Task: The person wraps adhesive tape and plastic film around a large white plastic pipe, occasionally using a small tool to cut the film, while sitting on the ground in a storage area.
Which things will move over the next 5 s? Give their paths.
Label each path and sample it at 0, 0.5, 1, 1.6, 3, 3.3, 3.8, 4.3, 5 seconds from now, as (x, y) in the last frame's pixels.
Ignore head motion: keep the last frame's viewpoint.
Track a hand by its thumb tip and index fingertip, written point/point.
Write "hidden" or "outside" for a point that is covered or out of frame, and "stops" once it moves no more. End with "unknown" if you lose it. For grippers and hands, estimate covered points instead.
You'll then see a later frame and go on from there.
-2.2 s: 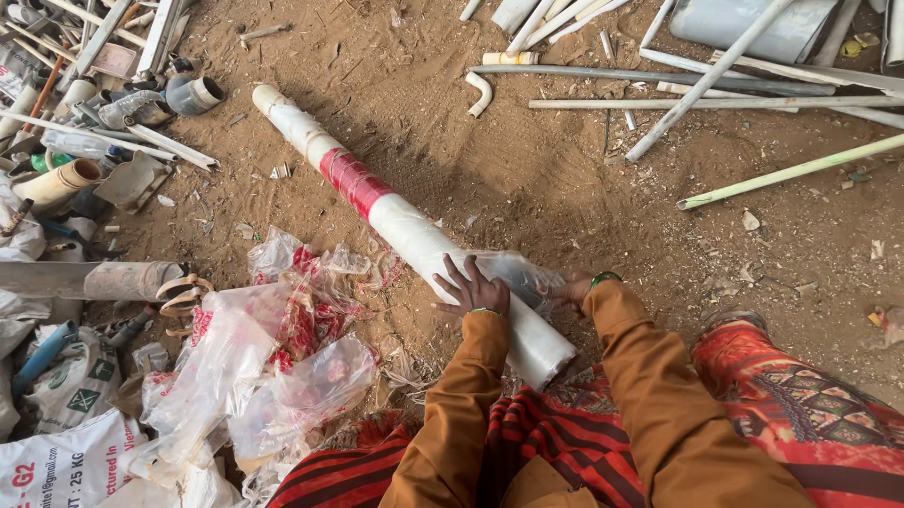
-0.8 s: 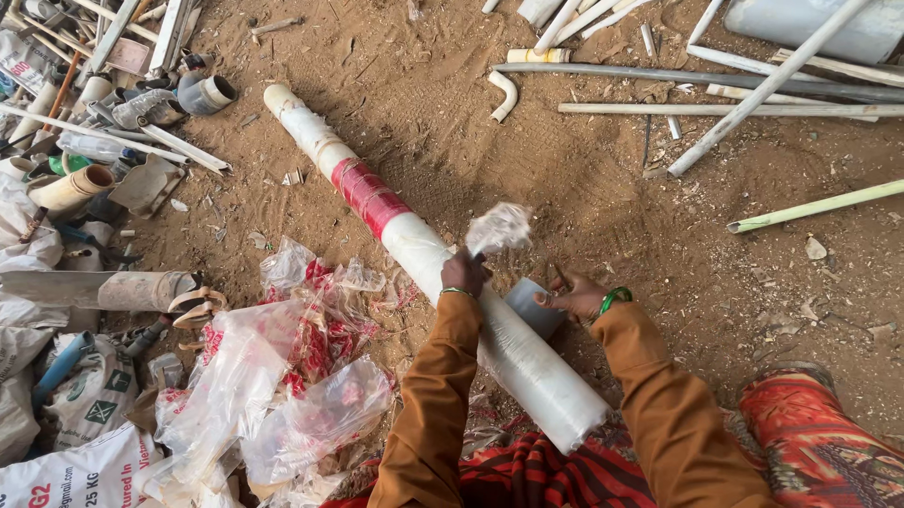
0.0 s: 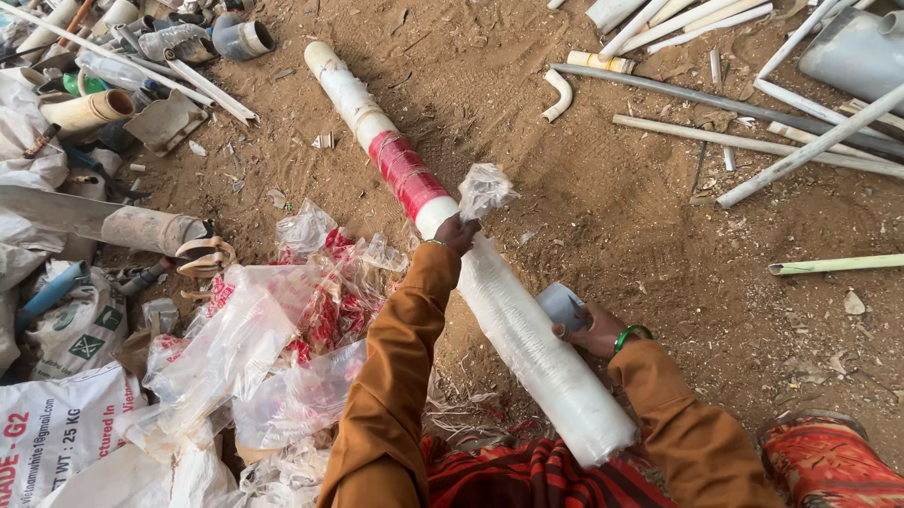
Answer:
small knife: hidden hidden hidden hidden (520, 344) (510, 289) hidden hidden hidden
crumpled piece of clear plastic film: (483, 190) (535, 235) (536, 235) (535, 236) (515, 234) (528, 244) (541, 247) (551, 243) (545, 248)
left hand: (482, 220)/(478, 224) (499, 241)/(496, 222) (507, 249)/(498, 234) (505, 248)/(501, 232) (484, 237)/(492, 246) (507, 250)/(487, 249) (516, 250)/(502, 246) (521, 250)/(511, 241) (517, 253)/(498, 253)
right hand: (554, 329)/(578, 309) (540, 284)/(525, 273) (558, 289)/(546, 277) (526, 283)/(518, 271) (529, 341)/(527, 340) (508, 285)/(509, 286) (493, 291)/(496, 292) (476, 312)/(482, 305) (522, 324)/(543, 317)

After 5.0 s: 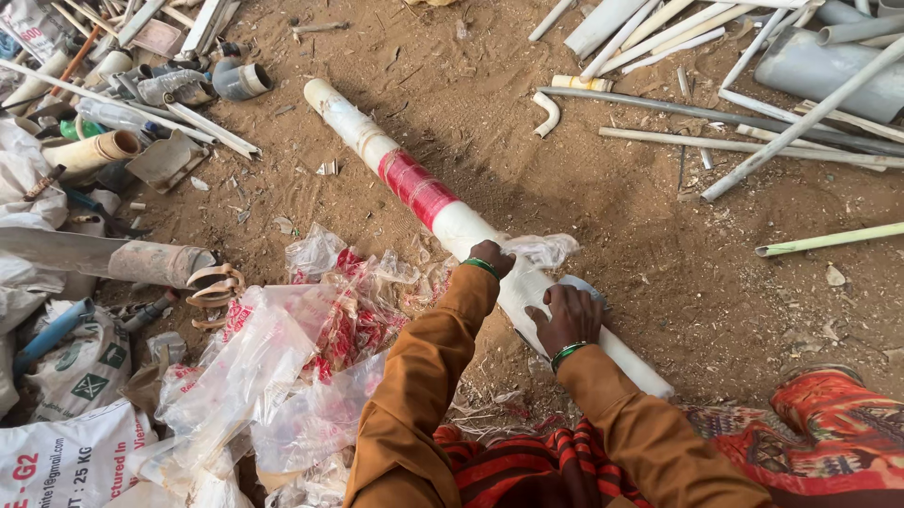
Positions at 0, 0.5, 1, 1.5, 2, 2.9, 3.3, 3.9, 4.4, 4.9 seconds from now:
large white pipe with red band: (473, 237) (458, 238) (456, 242) (458, 233) (459, 228) (463, 240) (455, 246) (472, 226) (470, 219) (467, 227)
small knife: hidden (566, 270) (564, 300) (578, 305) (564, 302) (592, 298) (559, 324) (614, 284) (607, 296) (599, 312)
crumpled piece of clear plastic film: (541, 250) (357, 201) (189, 399) hidden hidden hidden hidden hidden hidden hidden
left hand: (515, 256)/(497, 257) (350, 239)/(322, 236) (270, 409)/(215, 400) (314, 371)/(296, 370) (358, 275)/(365, 281) (519, 227)/(510, 227) (506, 234)/(499, 224) (545, 306)/(527, 283) (549, 279)/(552, 270) (548, 274)/(550, 275)
right hand: (531, 312)/(550, 303) (544, 291)/(560, 284) (536, 326)/(564, 303) (556, 346)/(587, 298) (553, 340)/(576, 299) (580, 324)/(578, 306) (544, 363)/(571, 325) (600, 312)/(596, 295) (596, 315)/(606, 316) (611, 311)/(613, 304)

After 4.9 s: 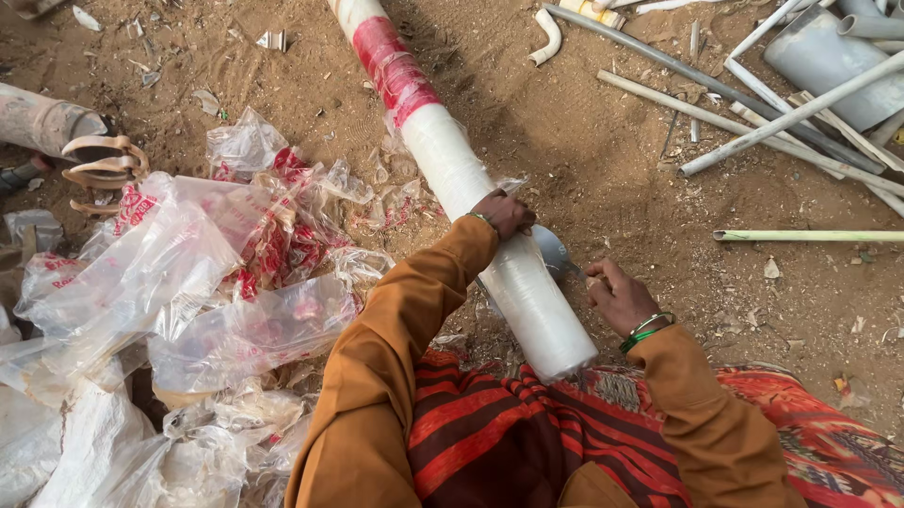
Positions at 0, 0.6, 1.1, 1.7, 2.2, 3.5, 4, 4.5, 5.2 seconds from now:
large white pipe with red band: (445, 155) (452, 158) (455, 167) stops
small knife: (576, 271) (559, 281) (557, 291) (564, 300) (573, 311) (588, 329) (596, 338) (582, 320) (595, 343)
left hand: (524, 222)/(525, 223) (540, 249)/(552, 252) (567, 254)/(548, 249) (564, 247)/(553, 249) (565, 247)/(554, 249) (583, 283)/(568, 274) (577, 272)/(565, 267) (573, 276)/(564, 271) (592, 298)/(574, 289)
right hand: (590, 272)/(590, 264) (560, 301)/(573, 294) (561, 305)/(568, 298) (572, 314)/(577, 308) (584, 326)/(590, 322) (597, 348)/(602, 342) (594, 341)/(598, 337) (589, 332)/(589, 326) (603, 366)/(611, 361)

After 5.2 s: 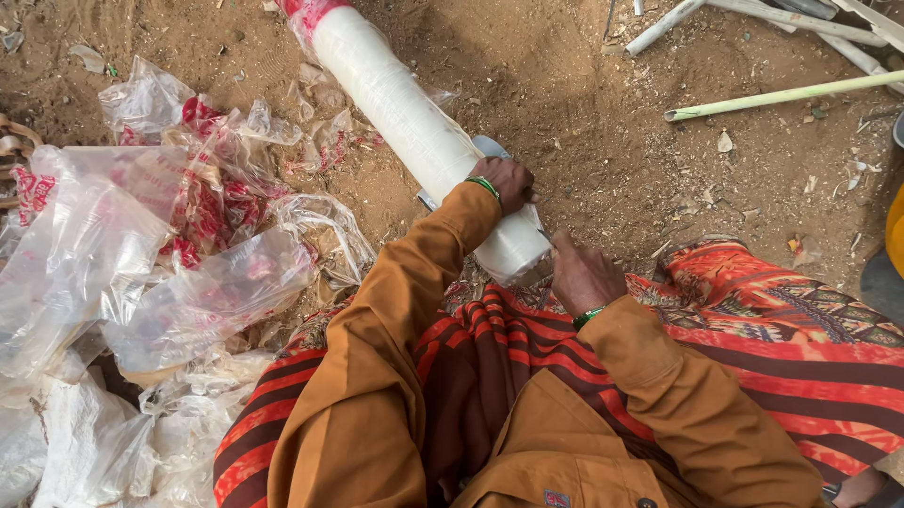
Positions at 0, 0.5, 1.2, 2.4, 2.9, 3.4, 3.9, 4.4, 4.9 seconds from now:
small knife: (547, 237) (547, 235) (547, 232) (541, 225) (548, 250) (548, 239) (565, 240) (550, 238) (547, 221)
left hand: (542, 197)/(523, 192) (538, 193)/(521, 190) (544, 191)/(522, 188) (540, 191)/(524, 187) (526, 191)/(513, 183) (520, 192)/(513, 181) (536, 212)/(522, 200) (541, 205)/(528, 199) (542, 201)/(528, 199)
right hand: (557, 258)/(565, 251) (567, 266)/(570, 256) (551, 246)/(558, 239) (555, 256)/(558, 242) (553, 255)/(554, 261) (560, 250)/(555, 244) (573, 255)/(571, 236) (554, 265)/(548, 242) (557, 258)/(551, 243)

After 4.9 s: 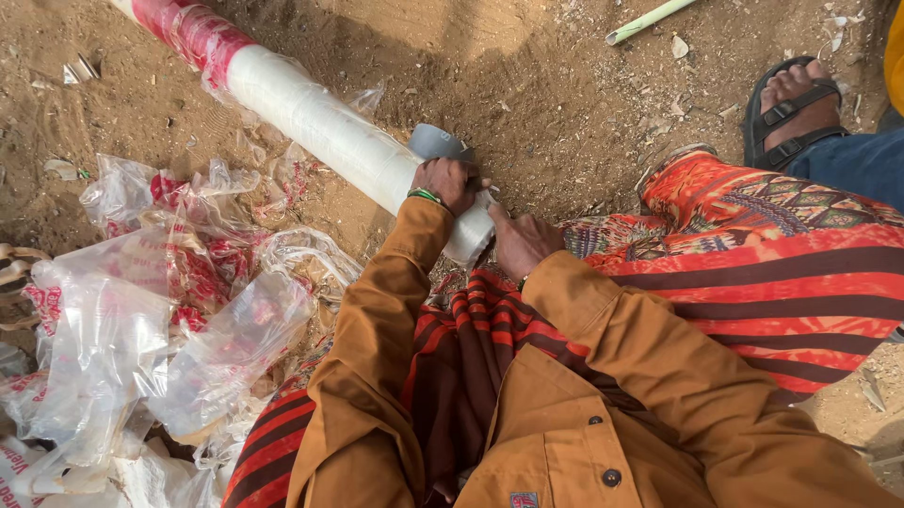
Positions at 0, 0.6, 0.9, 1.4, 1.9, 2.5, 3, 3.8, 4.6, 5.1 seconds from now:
small knife: (492, 202) (512, 219) (513, 226) (502, 226) (493, 209) (496, 203) (520, 214) (501, 221) (502, 225) (507, 178)
left hand: (490, 180)/(478, 180) (484, 195)/(481, 187) (484, 218)/(480, 198) (503, 199)/(483, 194) (501, 195)/(484, 193) (498, 188)/(483, 187) (498, 190)/(481, 191) (492, 188)/(478, 187) (492, 186)/(481, 179) (449, 134)/(441, 147)
right hand: (511, 238)/(503, 223) (534, 231)/(526, 214) (532, 245)/(521, 223) (517, 261)/(507, 230) (511, 237)/(510, 224) (508, 231)/(508, 221) (536, 236)/(532, 218) (505, 234)/(504, 222) (512, 239)/(506, 225) (507, 199)/(506, 185)

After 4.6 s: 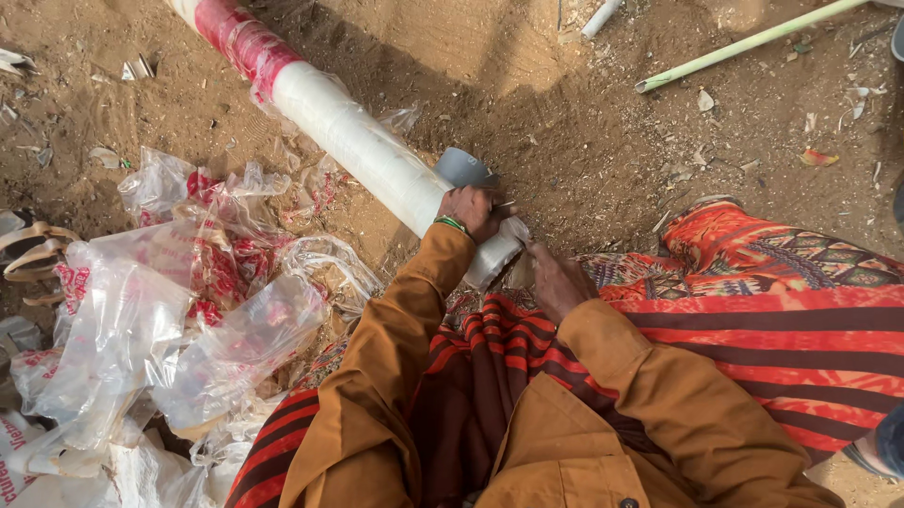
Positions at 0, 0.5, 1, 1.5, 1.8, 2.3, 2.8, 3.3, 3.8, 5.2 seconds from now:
large white pipe with red band: (325, 113) (340, 105) (330, 86) (327, 75) (326, 76) (320, 79) (302, 69) (306, 73) (313, 68) (291, 82)
small knife: (524, 241) (533, 194) (531, 172) (543, 151) (530, 151) (504, 138) (476, 125) (494, 150) (489, 144) (513, 180)
left hand: (517, 202)/(506, 193) (480, 146)/(470, 158) (474, 176)/(394, 186) (468, 171)/(409, 173) (471, 174)/(412, 177) (466, 179)/(411, 185) (462, 179)/(446, 168) (476, 156)/(422, 150) (487, 192)/(430, 168) (474, 181)/(479, 178)
right hand: (533, 256)/(528, 242) (531, 215)/(531, 201) (508, 190)/(514, 194) (516, 168)/(523, 170) (508, 164)/(520, 168) (468, 172)/(478, 162) (460, 149)/(465, 144) (489, 171)/(489, 169) (479, 170)/(474, 160) (527, 203)/(530, 182)

